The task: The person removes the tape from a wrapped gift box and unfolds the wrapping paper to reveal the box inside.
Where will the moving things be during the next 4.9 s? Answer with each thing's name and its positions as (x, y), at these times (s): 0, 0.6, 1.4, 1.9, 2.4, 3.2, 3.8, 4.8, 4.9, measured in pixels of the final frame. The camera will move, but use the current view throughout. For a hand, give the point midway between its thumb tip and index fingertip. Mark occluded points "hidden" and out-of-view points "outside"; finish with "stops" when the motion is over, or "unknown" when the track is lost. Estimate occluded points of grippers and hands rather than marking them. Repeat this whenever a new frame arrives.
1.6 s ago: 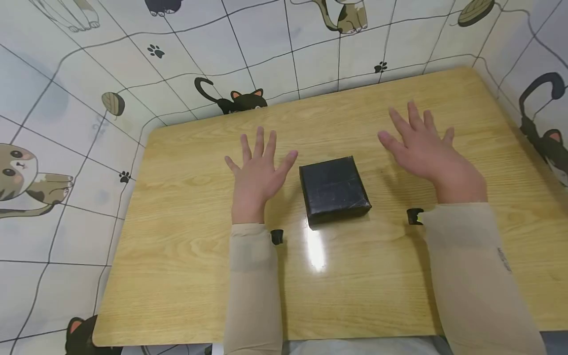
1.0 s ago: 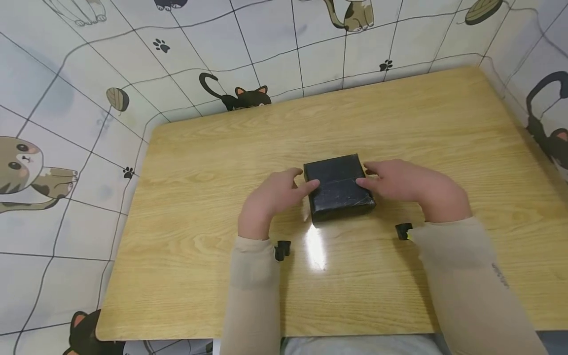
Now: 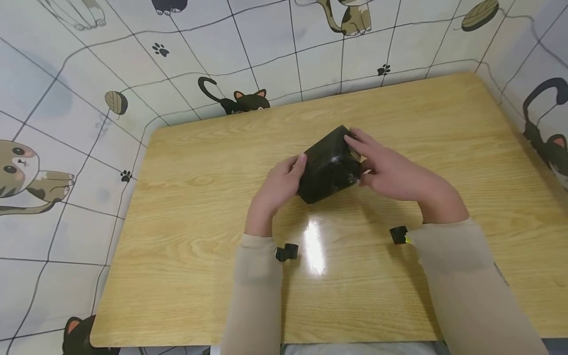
black wrapped gift box: (329, 166) (331, 174) (328, 170) (320, 185) (324, 186) (324, 181) (335, 181) stops
left hand: (309, 155) (314, 148) (311, 169) (303, 147) (302, 175) (311, 170) (323, 172) stops
right hand: (355, 155) (349, 153) (347, 146) (347, 203) (337, 175) (338, 170) (346, 174) stops

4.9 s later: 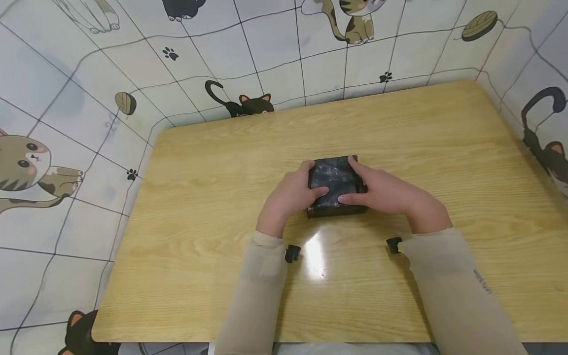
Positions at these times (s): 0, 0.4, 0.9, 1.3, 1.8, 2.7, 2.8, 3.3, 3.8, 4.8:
black wrapped gift box: (336, 184) (335, 185) (336, 184) (335, 184) (335, 184) (326, 179) (328, 184) (337, 191) stops
left hand: (324, 175) (322, 173) (322, 174) (322, 176) (322, 186) (303, 171) (304, 170) (327, 178) (329, 178) (331, 175)

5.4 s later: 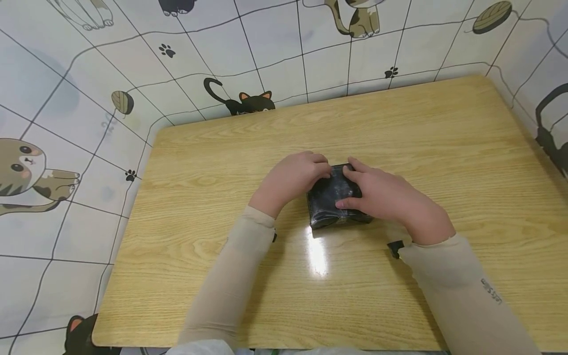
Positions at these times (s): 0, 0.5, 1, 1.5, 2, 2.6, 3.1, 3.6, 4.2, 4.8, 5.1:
left hand: (332, 176) (331, 173) (333, 175) (331, 172) (333, 175) (338, 170) (336, 168) (330, 168) (330, 157) (318, 151) (322, 139)

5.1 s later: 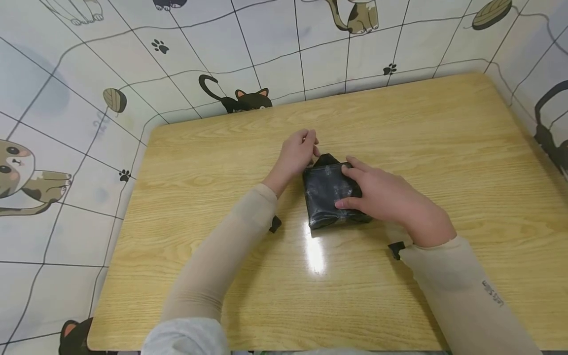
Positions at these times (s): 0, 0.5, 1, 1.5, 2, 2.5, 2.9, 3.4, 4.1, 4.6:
black wrapped gift box: (335, 194) (336, 194) (337, 193) (343, 195) (352, 203) (350, 203) (348, 207) (337, 203) (330, 198) (324, 192)
left hand: (320, 138) (331, 166) (326, 170) (331, 175) (329, 174) (336, 171) (326, 175) (310, 176) (284, 196) (275, 188)
right hand: (342, 186) (341, 185) (342, 180) (352, 196) (369, 195) (368, 195) (365, 195) (349, 187) (339, 177) (334, 173)

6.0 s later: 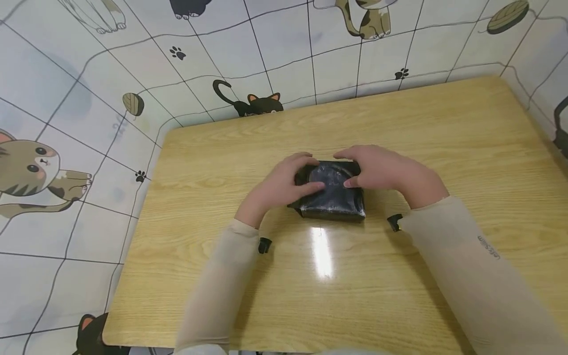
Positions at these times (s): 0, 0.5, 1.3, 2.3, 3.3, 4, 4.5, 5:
black wrapped gift box: (331, 190) (339, 190) stops
left hand: (322, 173) (340, 177) (347, 180) (345, 176) (356, 178) (349, 168) (350, 179) (346, 173)
right hand: (343, 171) (350, 179) stops

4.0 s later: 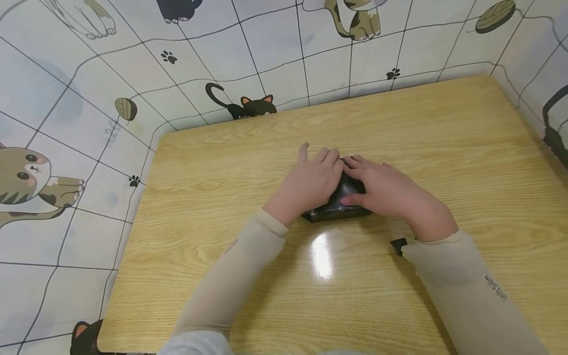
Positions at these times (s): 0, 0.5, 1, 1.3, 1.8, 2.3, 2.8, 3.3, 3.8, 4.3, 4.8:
left hand: (341, 169) (343, 180) (338, 174) (336, 164) (335, 155) (334, 148) (338, 142) (331, 137) (331, 146) (343, 194) (330, 178)

